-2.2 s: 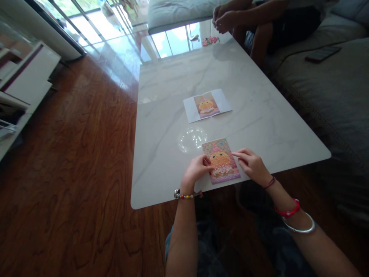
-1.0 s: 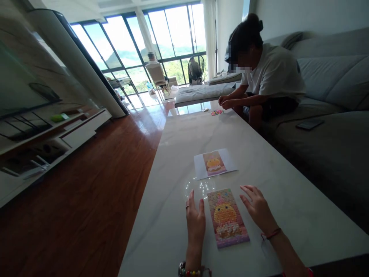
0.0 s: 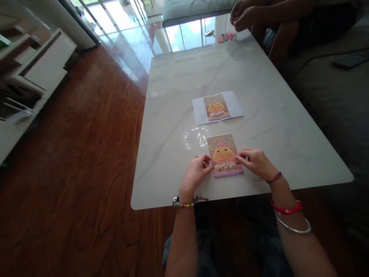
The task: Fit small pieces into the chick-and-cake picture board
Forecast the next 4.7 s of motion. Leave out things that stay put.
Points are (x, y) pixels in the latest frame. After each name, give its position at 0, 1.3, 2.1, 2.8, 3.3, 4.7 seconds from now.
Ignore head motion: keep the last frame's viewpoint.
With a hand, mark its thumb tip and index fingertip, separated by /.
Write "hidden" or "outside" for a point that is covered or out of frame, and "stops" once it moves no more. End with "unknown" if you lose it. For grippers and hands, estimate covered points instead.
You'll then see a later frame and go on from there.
left hand: (212, 165)/(212, 163) (207, 154)/(204, 147) (206, 153)/(203, 146) (213, 164)/(212, 165) (212, 164)/(213, 165) (219, 168)/(218, 159)
right hand: (236, 157)/(239, 162) (239, 152)/(240, 134) (239, 153)/(235, 139) (239, 157)/(244, 162) (242, 158)/(246, 164) (222, 164)/(218, 163)

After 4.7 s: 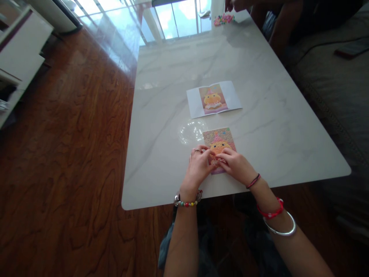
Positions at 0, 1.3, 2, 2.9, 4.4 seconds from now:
left hand: (216, 165)/(215, 156) (216, 164)/(213, 156) (215, 163)/(213, 157) (208, 155)/(198, 145) (224, 161)/(216, 151)
right hand: (219, 161)/(215, 160) (219, 162)/(217, 161) (219, 158)/(218, 161) (221, 169)/(213, 160) (225, 165)/(221, 161)

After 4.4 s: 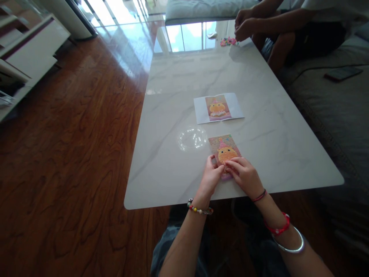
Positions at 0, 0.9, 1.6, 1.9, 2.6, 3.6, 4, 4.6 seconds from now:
right hand: (229, 169)/(224, 164) (229, 167)/(228, 169) (229, 170)/(229, 172) (226, 169)/(227, 172) (229, 169)/(226, 172) (243, 155)/(240, 155) (245, 154)/(243, 154) (248, 156)/(245, 150)

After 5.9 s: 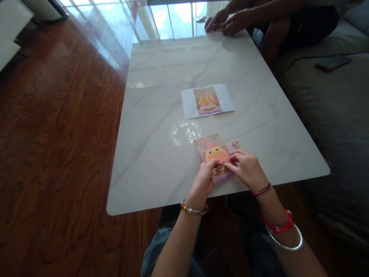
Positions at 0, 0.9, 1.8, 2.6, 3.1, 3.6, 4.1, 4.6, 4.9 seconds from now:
small cream-and-pink puzzle piece: hidden (225, 164) (240, 149) stops
left hand: (222, 160)/(225, 156) (221, 172)/(214, 153) (225, 171)/(224, 156) (227, 163)/(228, 160) (203, 154)/(205, 154) (223, 171)/(226, 168) (228, 171)/(229, 165) (228, 166)/(227, 159) (225, 163)/(229, 158)
right hand: (225, 163)/(229, 164) (225, 163)/(225, 165) (229, 163)/(225, 167) (228, 167)/(225, 155) (242, 155)/(245, 156) (231, 163)/(228, 163) (233, 165)/(229, 167) (235, 171)/(231, 163) (233, 174)/(230, 164)

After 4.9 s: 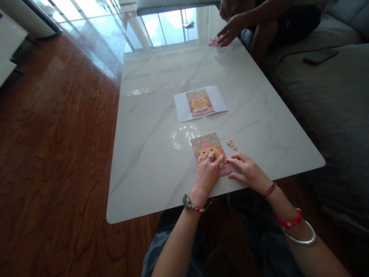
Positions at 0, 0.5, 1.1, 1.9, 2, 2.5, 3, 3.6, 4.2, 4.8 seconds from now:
small cream-and-pink puzzle piece: (229, 142) (229, 142) (229, 142) (229, 142) (229, 142) (224, 147) (210, 155) (218, 151) (220, 157) (218, 159)
small pink patterned puzzle piece: hidden hidden (221, 160) (205, 158) (203, 158) (193, 156) (191, 157) (190, 156) (190, 158) (186, 160)
left hand: (221, 163)/(225, 157) (220, 163)/(225, 158) (223, 159)/(224, 157) (212, 156)/(217, 146) (205, 154)/(207, 141) (193, 158)/(195, 154) (189, 156)/(190, 152) (189, 155)/(192, 157) (186, 160)/(186, 160) (209, 162)/(210, 160)
right hand: (230, 172)/(226, 163) (229, 172)/(227, 161) (229, 174)/(225, 161) (233, 150)/(230, 146) (231, 144)/(231, 140) (226, 151)/(225, 147) (212, 160)/(210, 153) (218, 153)/(220, 150) (221, 160)/(219, 159) (220, 162)/(219, 163)

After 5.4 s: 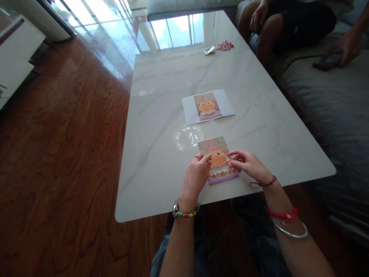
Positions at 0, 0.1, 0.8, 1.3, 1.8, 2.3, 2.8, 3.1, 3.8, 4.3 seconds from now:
small cream-and-pink puzzle piece: (228, 158) (227, 159) (226, 163) (225, 162) (227, 161) (228, 161) (223, 167) stops
right hand: (231, 163)/(227, 159) (230, 164)/(226, 159) (227, 164)/(226, 165) (227, 163)/(225, 164) (229, 163)/(227, 162) (230, 163)/(228, 162) (225, 167)/(223, 169) stops

